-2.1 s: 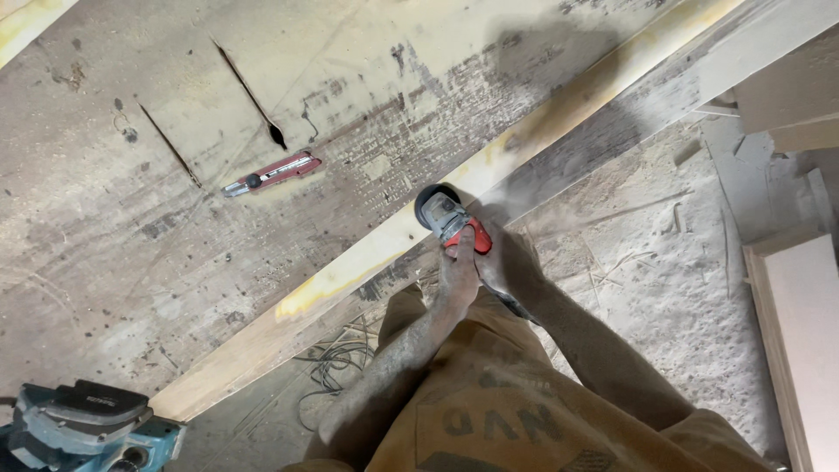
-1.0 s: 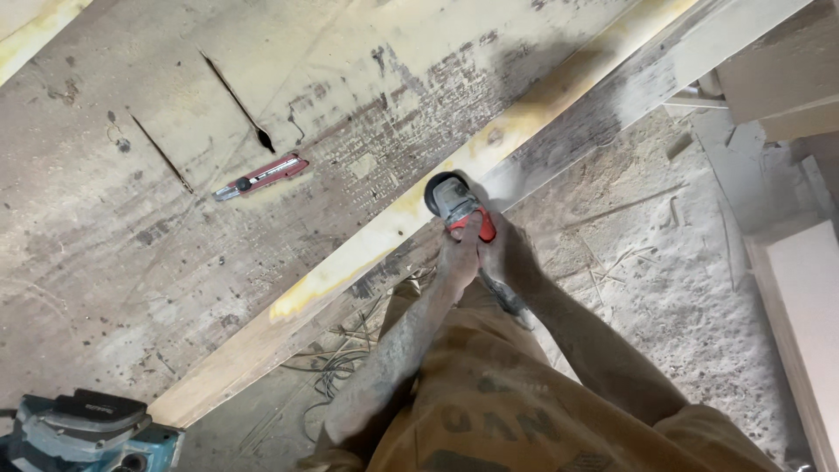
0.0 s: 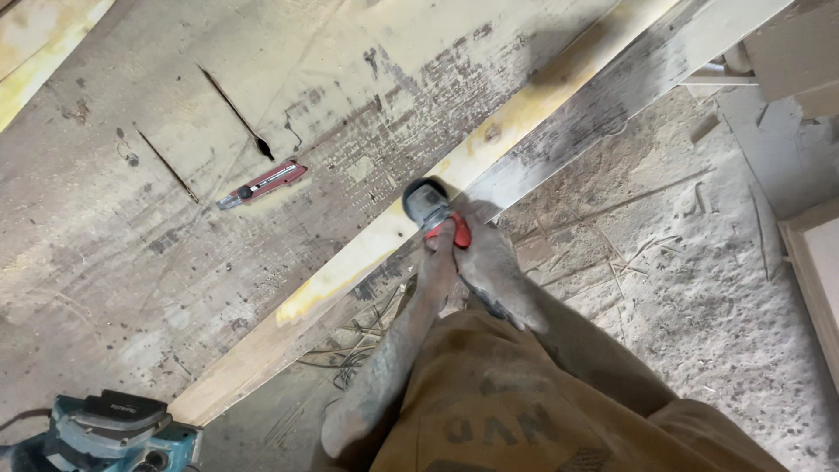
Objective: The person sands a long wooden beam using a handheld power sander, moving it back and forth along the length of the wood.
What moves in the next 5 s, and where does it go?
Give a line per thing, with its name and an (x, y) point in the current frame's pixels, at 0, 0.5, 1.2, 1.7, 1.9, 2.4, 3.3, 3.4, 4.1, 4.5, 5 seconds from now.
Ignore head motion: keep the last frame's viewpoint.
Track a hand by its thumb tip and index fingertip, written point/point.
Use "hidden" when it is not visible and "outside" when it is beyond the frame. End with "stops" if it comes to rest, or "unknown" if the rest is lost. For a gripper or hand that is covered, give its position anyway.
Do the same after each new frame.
red and black power sander: (448, 232) (464, 245) (459, 268) (468, 263) (450, 279) (470, 261) (501, 236) (492, 238) (470, 239) (475, 227) (469, 251)
left hand: (467, 218)/(466, 230) (481, 232)/(468, 241) (470, 251)/(445, 265) (480, 251)/(466, 260) (453, 273)/(437, 281) (487, 242)/(459, 259) (523, 222)/(504, 232) (512, 226)/(508, 232) (484, 226)/(478, 243) (501, 208)/(483, 214) (479, 240)/(465, 251)
right hand: (438, 241)/(449, 228) (453, 264)/(463, 246) (452, 276)/(458, 264) (454, 263)/(461, 258) (448, 292)/(460, 274) (461, 269)/(469, 259) (490, 242)/(493, 234) (476, 257)/(480, 246) (452, 249)/(464, 237) (440, 286)/(452, 262) (458, 264)/(468, 250)

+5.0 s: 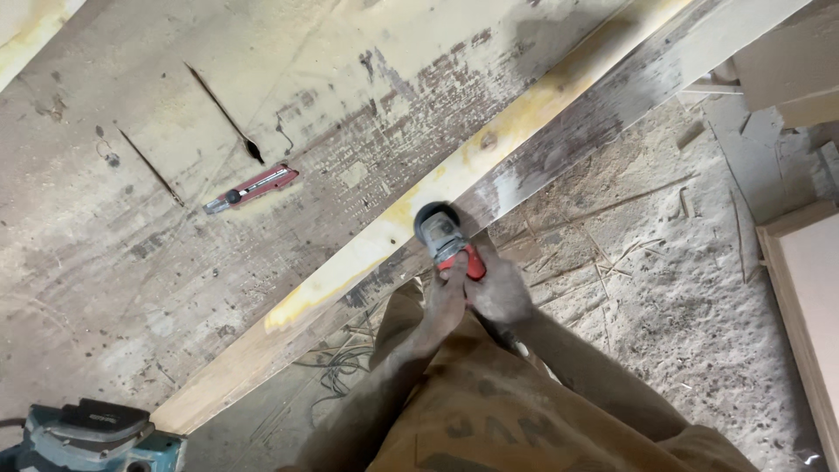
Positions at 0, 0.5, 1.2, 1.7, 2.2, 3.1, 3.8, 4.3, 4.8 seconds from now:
red and black power sander: (461, 261) (476, 251) (567, 270) (453, 258) (538, 192) (581, 328) (584, 283) (546, 292) (522, 300)
long wooden beam: (368, 246) (368, 246) (368, 246) (368, 246) (368, 246) (368, 246) (352, 262) (359, 242) (355, 240)
left hand: (473, 252)/(458, 260) (499, 235)/(483, 251) (468, 211)/(437, 170) (401, 295)/(366, 265) (409, 290)/(366, 263) (426, 218)/(437, 191) (338, 321)/(305, 313) (250, 372)/(218, 339) (250, 370)/(221, 329)
right hand: (450, 273)/(460, 258) (473, 255)/(479, 254) (543, 264)/(548, 276) (419, 284)/(446, 265) (512, 180)/(526, 196) (598, 313)/(576, 323) (582, 269)/(584, 278) (537, 277)/(540, 273) (523, 286)/(523, 293)

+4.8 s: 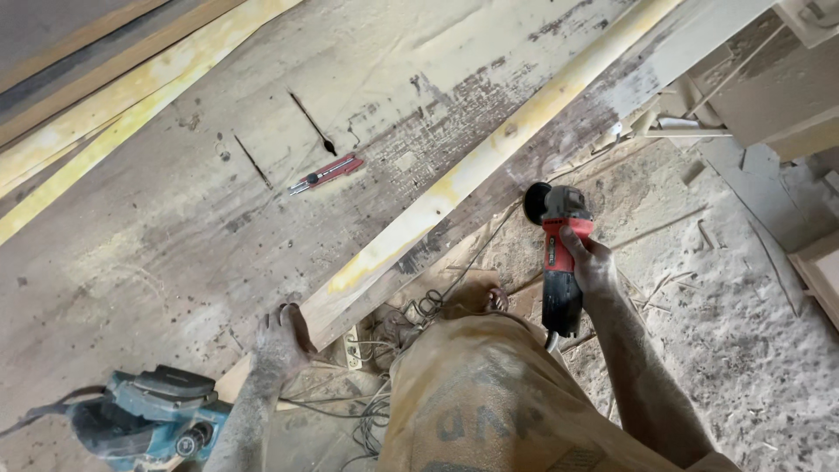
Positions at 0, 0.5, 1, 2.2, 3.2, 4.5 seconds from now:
red and black power sander: (562, 250) (588, 252) (588, 246) (567, 247) (593, 241) (548, 230)
long wooden beam: (406, 228) (412, 224) (431, 255) (452, 233) (512, 186) (492, 201)
teal electric planer: (148, 420) (148, 420) (148, 420) (148, 420) (148, 420) (276, 341)
left hand: (310, 349)/(288, 306) (339, 312)/(326, 290) (371, 323)/(346, 294) (400, 303)/(374, 269) (452, 262)/(425, 228) (244, 345)/(188, 366)
right hand: (562, 230)/(562, 250) (590, 233)/(590, 254) (588, 224)/(587, 246) (561, 227)/(568, 254) (594, 222)/(596, 246) (550, 214)/(551, 230)

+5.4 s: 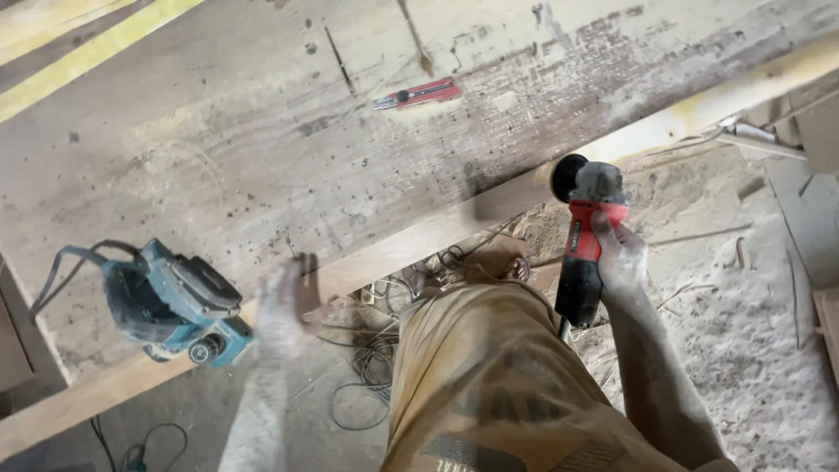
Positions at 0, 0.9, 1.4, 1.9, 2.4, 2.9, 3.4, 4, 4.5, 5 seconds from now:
red and black power sander: (590, 233) (626, 257) (593, 244) (579, 227) (681, 191) (656, 199) (700, 171) (656, 186) (680, 185) (695, 180)
long wooden beam: (606, 152) (549, 173) (548, 173) (554, 168) (550, 172) (574, 161) stops
left hand: (334, 306)/(300, 258) (357, 288)/(339, 247) (372, 291)/(353, 245) (470, 269)/(447, 227) (467, 269)/(432, 237) (593, 242)/(577, 246) (739, 145)/(726, 171) (683, 169)/(673, 193) (702, 160)/(686, 187) (724, 143)/(700, 173)
right hand: (598, 214)/(592, 245) (627, 244)/(625, 264) (576, 241)/(577, 252) (558, 234)/(576, 229) (660, 196)/(669, 193) (628, 205)/(636, 209) (638, 200)/(642, 194) (645, 200)/(644, 200) (657, 196)/(657, 199) (665, 193)/(668, 196)

